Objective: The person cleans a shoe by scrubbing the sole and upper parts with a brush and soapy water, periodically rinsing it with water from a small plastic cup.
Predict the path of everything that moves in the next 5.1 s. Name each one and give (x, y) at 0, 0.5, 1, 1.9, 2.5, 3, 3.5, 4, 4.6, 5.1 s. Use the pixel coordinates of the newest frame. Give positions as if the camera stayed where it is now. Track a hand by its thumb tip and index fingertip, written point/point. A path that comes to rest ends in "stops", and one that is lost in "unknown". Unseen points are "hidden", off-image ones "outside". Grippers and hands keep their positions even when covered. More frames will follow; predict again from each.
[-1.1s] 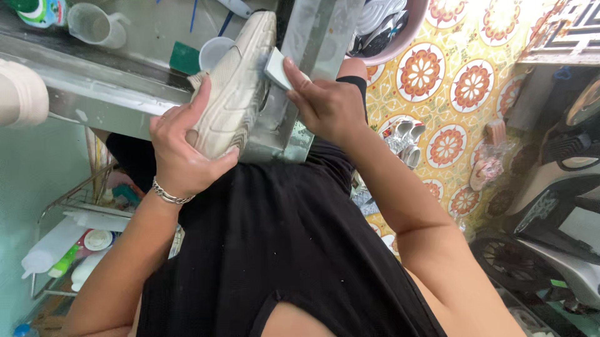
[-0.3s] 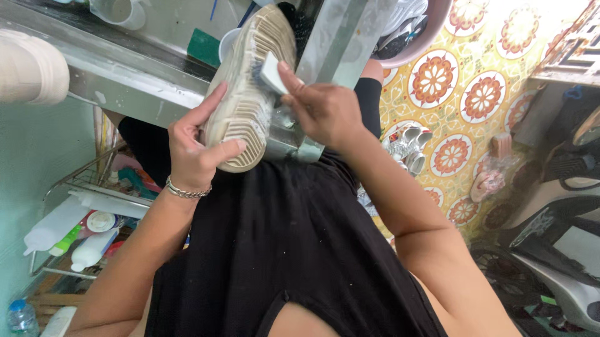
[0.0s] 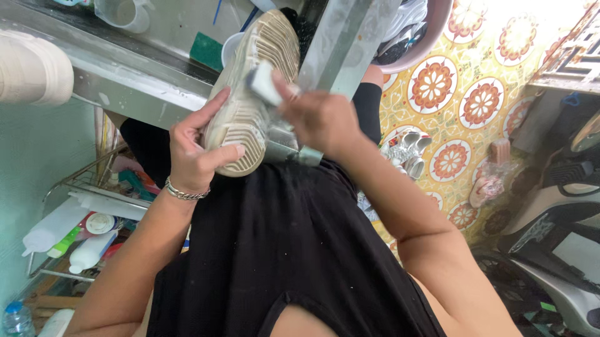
beige sneaker: (252, 92) (250, 95) (250, 92) (250, 93) (243, 91) (239, 90) (241, 92) (243, 93) (239, 93) (244, 89)
white scrub brush: (264, 84) (273, 79) (262, 87) (252, 119) (266, 129) (250, 113) (256, 119) (273, 130) (251, 72) (266, 97)
left hand: (237, 151)/(229, 92) (235, 151)/(228, 94) (235, 147)/(227, 91) (237, 143)/(227, 89) (236, 143)/(225, 87) (232, 139)/(225, 83) (232, 136)/(226, 80) (233, 131)/(228, 74) (230, 127)/(227, 70) (230, 127)/(228, 69)
right hand: (281, 115)/(273, 81) (283, 108)/(273, 74) (279, 116)/(264, 86) (270, 141)/(255, 110) (279, 147)/(265, 113) (275, 142)/(263, 110) (276, 146)/(268, 113) (282, 142)/(277, 107) (273, 107)/(269, 73) (278, 119)/(273, 85)

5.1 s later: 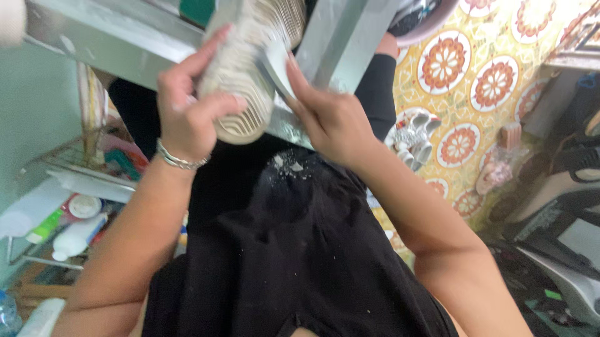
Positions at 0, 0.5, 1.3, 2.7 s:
white scrub brush: (277, 67) (286, 71) (283, 69) (254, 35)
left hand: (233, 101)/(233, 30) (240, 104)/(238, 32) (237, 108)/(236, 36) (234, 104)/(240, 55)
right hand: (289, 95)/(286, 54) (295, 96)/(287, 47) (293, 96)/(280, 50) (285, 85)/(277, 38)

